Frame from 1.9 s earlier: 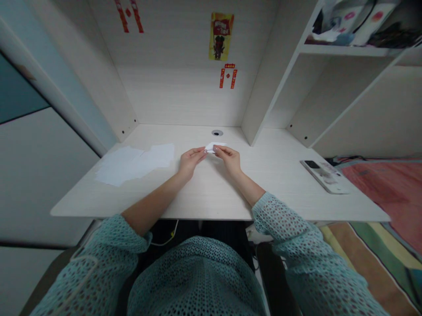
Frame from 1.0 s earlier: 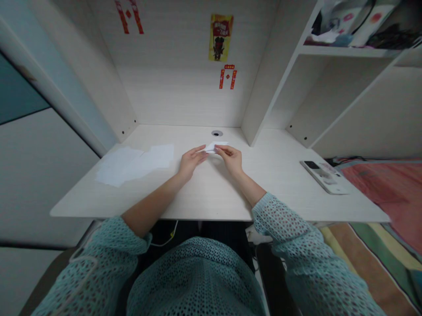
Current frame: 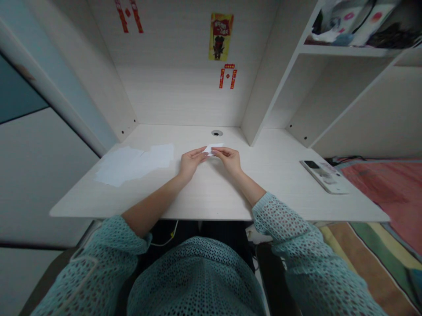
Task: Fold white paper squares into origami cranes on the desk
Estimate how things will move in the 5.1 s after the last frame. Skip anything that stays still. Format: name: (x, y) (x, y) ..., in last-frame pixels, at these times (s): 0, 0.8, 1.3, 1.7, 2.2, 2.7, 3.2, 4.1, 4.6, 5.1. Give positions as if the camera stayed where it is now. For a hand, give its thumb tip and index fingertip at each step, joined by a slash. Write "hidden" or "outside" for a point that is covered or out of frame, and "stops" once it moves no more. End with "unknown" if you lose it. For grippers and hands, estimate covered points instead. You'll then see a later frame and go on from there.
left hand: (208, 154)/(206, 148) (209, 155)/(207, 149) (210, 155)/(209, 154) (210, 155)/(211, 157) (210, 154)/(212, 158) (210, 154)/(208, 154) (207, 151)/(203, 151) (208, 155)/(208, 148) stops
right hand: (214, 152)/(213, 150) (214, 151)/(219, 152) (215, 150)/(221, 151) (212, 153)/(219, 149) (215, 150)/(221, 147) (213, 152)/(210, 147) (212, 154)/(212, 146) (210, 156)/(209, 151) stops

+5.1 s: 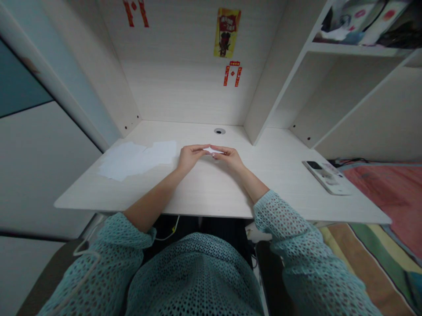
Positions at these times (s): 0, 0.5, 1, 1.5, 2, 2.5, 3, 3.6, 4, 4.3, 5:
right hand: (213, 156)/(211, 147) (214, 153)/(211, 148) (214, 152)/(211, 150) (215, 151)/(214, 149) (216, 150)/(215, 148) (216, 150)/(215, 148) (216, 148)/(215, 146) (216, 148)/(215, 145) (217, 148)/(216, 145) (217, 148)/(216, 145) (224, 143)/(217, 142)

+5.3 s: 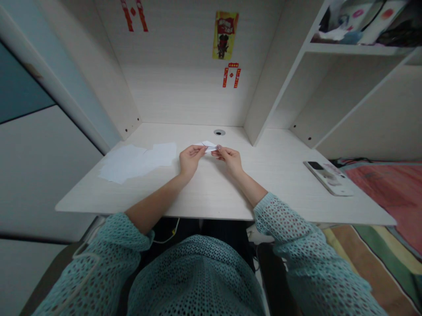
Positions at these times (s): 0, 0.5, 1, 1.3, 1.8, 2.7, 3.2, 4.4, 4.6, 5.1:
left hand: (207, 148)/(205, 148) (207, 148)/(205, 149) (208, 148)/(206, 149) (209, 152)/(204, 148) (210, 152)/(197, 150) (210, 153)/(202, 141) (206, 150)/(199, 143) (204, 150)/(197, 142) (204, 150)/(197, 142) (209, 152)/(194, 138)
right hand: (219, 146)/(214, 151) (218, 147)/(213, 152) (216, 149)/(213, 153) (216, 149)/(213, 153) (215, 150)/(213, 153) (212, 154)/(212, 153) (214, 151)/(212, 154) stops

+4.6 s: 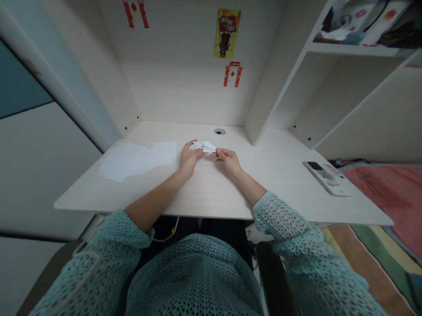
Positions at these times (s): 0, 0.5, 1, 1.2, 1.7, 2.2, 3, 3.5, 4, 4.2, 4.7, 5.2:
left hand: (204, 149)/(197, 141) (209, 151)/(194, 137) (210, 153)/(209, 144) (210, 153)/(210, 146) (210, 152)/(209, 148) (210, 151)/(210, 150) (208, 150)/(208, 146) stops
right hand: (216, 149)/(213, 154) (216, 152)/(214, 147) (215, 153)/(213, 144) (213, 154)/(211, 147) stops

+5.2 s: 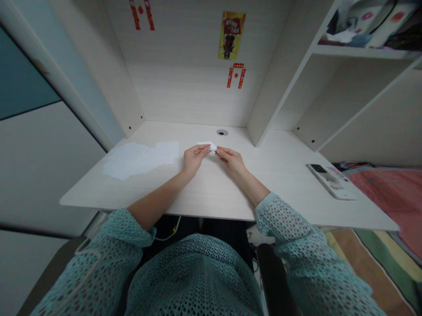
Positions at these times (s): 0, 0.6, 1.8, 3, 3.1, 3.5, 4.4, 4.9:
partly folded white paper crane: (211, 146) (209, 147) (208, 147) (214, 156) (214, 155) (214, 154) (215, 150) (216, 149)
left hand: (210, 149)/(209, 146) (209, 149)/(197, 150) (207, 148)/(197, 151) (214, 154)/(215, 156) (214, 153)/(215, 157) (213, 154)/(213, 159) (210, 150)/(210, 147) (212, 151)/(211, 149)
right hand: (218, 151)/(217, 149) (218, 150)/(219, 147) (213, 156)/(213, 152) (217, 150)/(216, 153) (217, 149)/(216, 152) (217, 152)/(215, 140) (215, 154)/(214, 146) (217, 152)/(215, 149)

